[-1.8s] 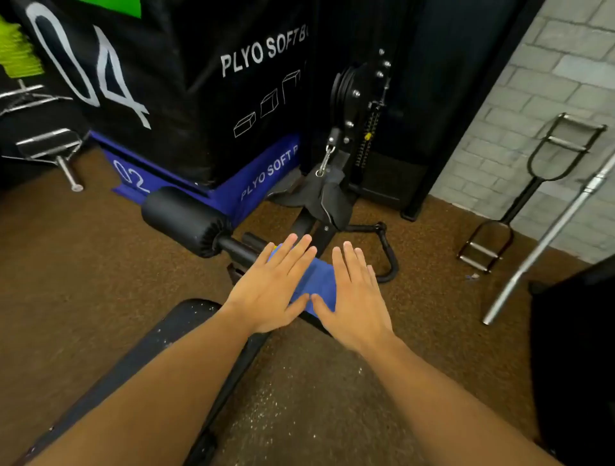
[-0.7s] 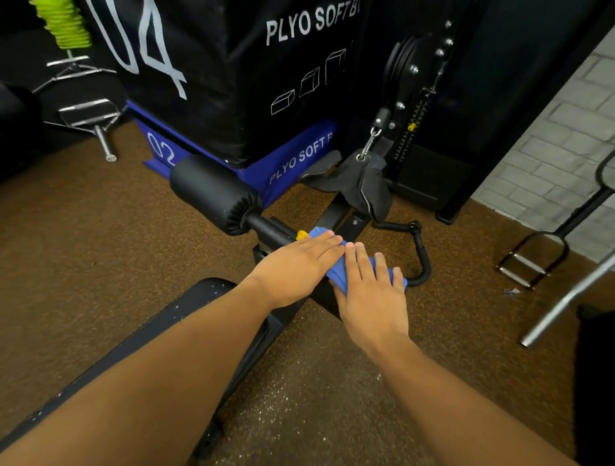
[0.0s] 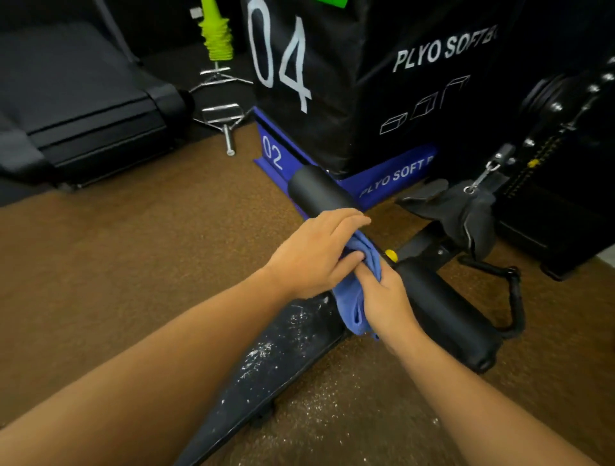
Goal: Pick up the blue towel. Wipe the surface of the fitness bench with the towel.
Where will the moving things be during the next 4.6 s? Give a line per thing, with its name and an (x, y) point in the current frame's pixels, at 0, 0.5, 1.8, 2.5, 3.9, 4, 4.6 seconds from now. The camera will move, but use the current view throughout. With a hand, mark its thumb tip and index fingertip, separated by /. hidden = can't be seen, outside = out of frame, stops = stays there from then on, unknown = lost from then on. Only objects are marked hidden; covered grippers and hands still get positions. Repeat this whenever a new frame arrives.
blue towel: (356, 286) (329, 294) (307, 290) (312, 296) (310, 298) (302, 296) (305, 301)
left hand: (358, 253)/(365, 220) (233, 322)/(208, 295) (244, 350)/(221, 329) (243, 353)/(225, 330) stops
right hand: (353, 258)/(349, 248) (327, 277)/(334, 267) (290, 296)/(297, 270) (294, 301)/(304, 274) (292, 303)/(294, 276) (283, 300)/(286, 275) (287, 307)/(287, 281)

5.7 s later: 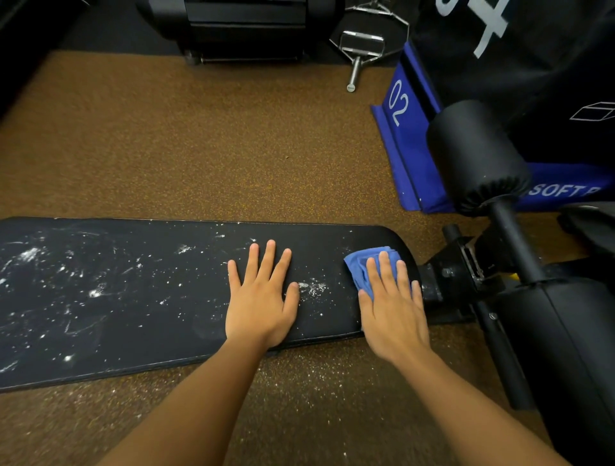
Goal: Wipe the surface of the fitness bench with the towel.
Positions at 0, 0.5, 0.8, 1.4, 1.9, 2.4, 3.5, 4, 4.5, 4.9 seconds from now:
blue towel: (380, 283) (367, 270) (377, 278) (361, 283) (351, 250) (371, 265) (351, 276) (348, 265) (329, 285) (342, 295)
left hand: (294, 279)/(286, 246) (294, 278)/(286, 245) (294, 279)/(286, 246) (294, 280)/(286, 246) (294, 280)/(286, 245) (295, 279)/(286, 245) (293, 280)/(286, 246) (293, 280)/(286, 247) (288, 280)/(281, 246) (346, 286)/(329, 243)
right hand: (366, 288)/(378, 254) (343, 270)/(353, 242) (357, 281)/(368, 249) (347, 301)/(352, 267) (327, 245)/(337, 221) (353, 266)/(363, 236) (329, 279)/(341, 249) (322, 258)/(337, 231) (298, 276)/(315, 249) (372, 258)/(379, 231)

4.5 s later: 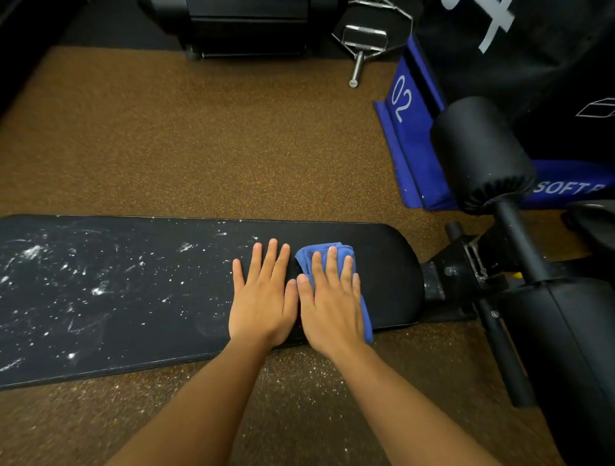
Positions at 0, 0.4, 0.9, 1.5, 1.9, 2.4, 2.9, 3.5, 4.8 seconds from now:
blue towel: (332, 283) (344, 294) (326, 272) (317, 279) (278, 277) (294, 260) (297, 266) (295, 274) (271, 291)
left hand: (290, 278)/(284, 244) (349, 284)/(332, 242) (351, 274)/(337, 243) (336, 292)/(329, 264) (294, 289)/(292, 252) (308, 262)/(308, 225) (311, 265)/(310, 232) (309, 273)/(311, 239) (284, 296)/(285, 258)
right hand: (301, 274)/(317, 248) (375, 257)/(382, 229) (367, 259)/(370, 230) (352, 260)/(355, 227) (344, 260)/(349, 230) (347, 260)/(349, 231) (343, 262)/(348, 229) stops

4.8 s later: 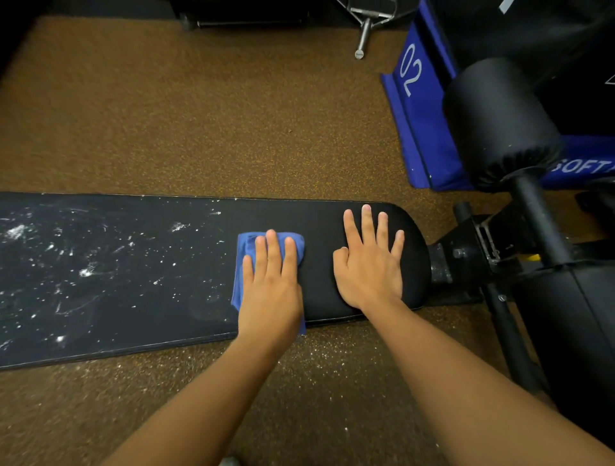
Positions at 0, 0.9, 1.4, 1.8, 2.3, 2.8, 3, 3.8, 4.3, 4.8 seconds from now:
blue towel: (268, 274) (237, 238) (256, 239) (240, 258) (222, 224) (243, 270) (241, 270) (219, 285) (237, 271) (223, 225)
left hand: (282, 279)/(283, 239) (250, 239)/(245, 202) (269, 237)/(268, 197) (252, 261)/(251, 222) (236, 224)/(229, 187) (260, 276)/(256, 240) (271, 266)/(258, 233) (144, 263)/(129, 220) (92, 272)/(87, 234) (90, 270)/(91, 235)
right hand: (344, 246)/(352, 209) (344, 245)/(352, 209) (344, 246)/(352, 210) (344, 246)/(352, 209) (344, 246)/(352, 209) (344, 246)/(352, 210) (343, 247)/(352, 209) (190, 254)/(209, 210) (206, 266)/(233, 227) (202, 217)/(219, 190)

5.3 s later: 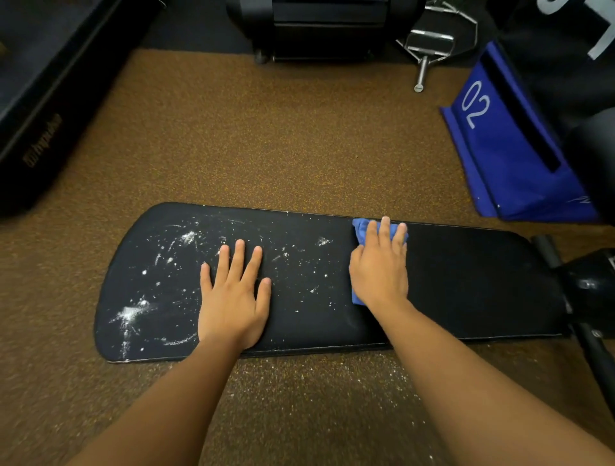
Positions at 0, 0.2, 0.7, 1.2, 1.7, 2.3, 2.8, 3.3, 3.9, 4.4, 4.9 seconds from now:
blue towel: (378, 254) (355, 261) (359, 243) (362, 287) (332, 272) (333, 242) (357, 263) (334, 290) (303, 282) (328, 243) (327, 283)
right hand: (363, 247)/(376, 222) (339, 257)/(350, 229) (347, 239)/(360, 212) (353, 289)/(361, 254) (321, 276)/(329, 248) (325, 242)/(335, 211) (348, 264)/(358, 233) (328, 305)/(328, 280) (296, 291)/(298, 258) (323, 242)/(332, 210) (324, 292)/(326, 261)

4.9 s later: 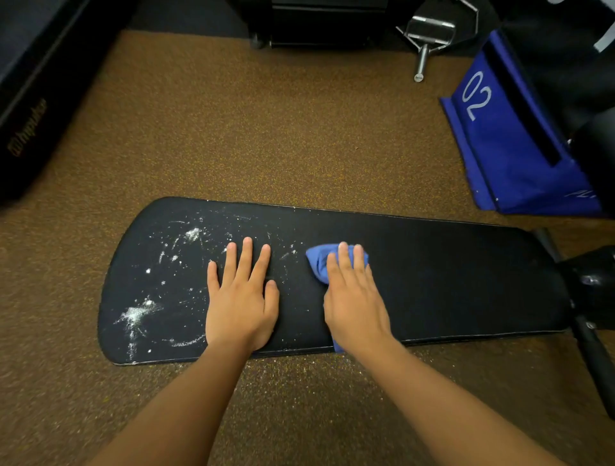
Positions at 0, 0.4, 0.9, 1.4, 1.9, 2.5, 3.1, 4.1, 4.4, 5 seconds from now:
blue towel: (339, 282) (322, 234) (328, 226) (329, 255) (329, 300) (314, 278) (309, 274) (284, 243) (283, 258) (282, 239)
left hand: (271, 278)/(263, 243) (271, 277)/(264, 242) (271, 278)/(265, 243) (268, 281)/(264, 243) (265, 281)/(263, 244) (264, 282)/(261, 244) (275, 278)/(262, 250) (304, 251)/(291, 208) (305, 280)/(295, 234) (292, 251)/(292, 213)
right hand: (334, 290)/(335, 259) (311, 233)/(318, 201) (321, 223)/(328, 193) (319, 263)/(327, 225) (328, 315)/(326, 284) (312, 288)/(316, 253) (323, 255)/(323, 223) (350, 262)/(354, 239) stops

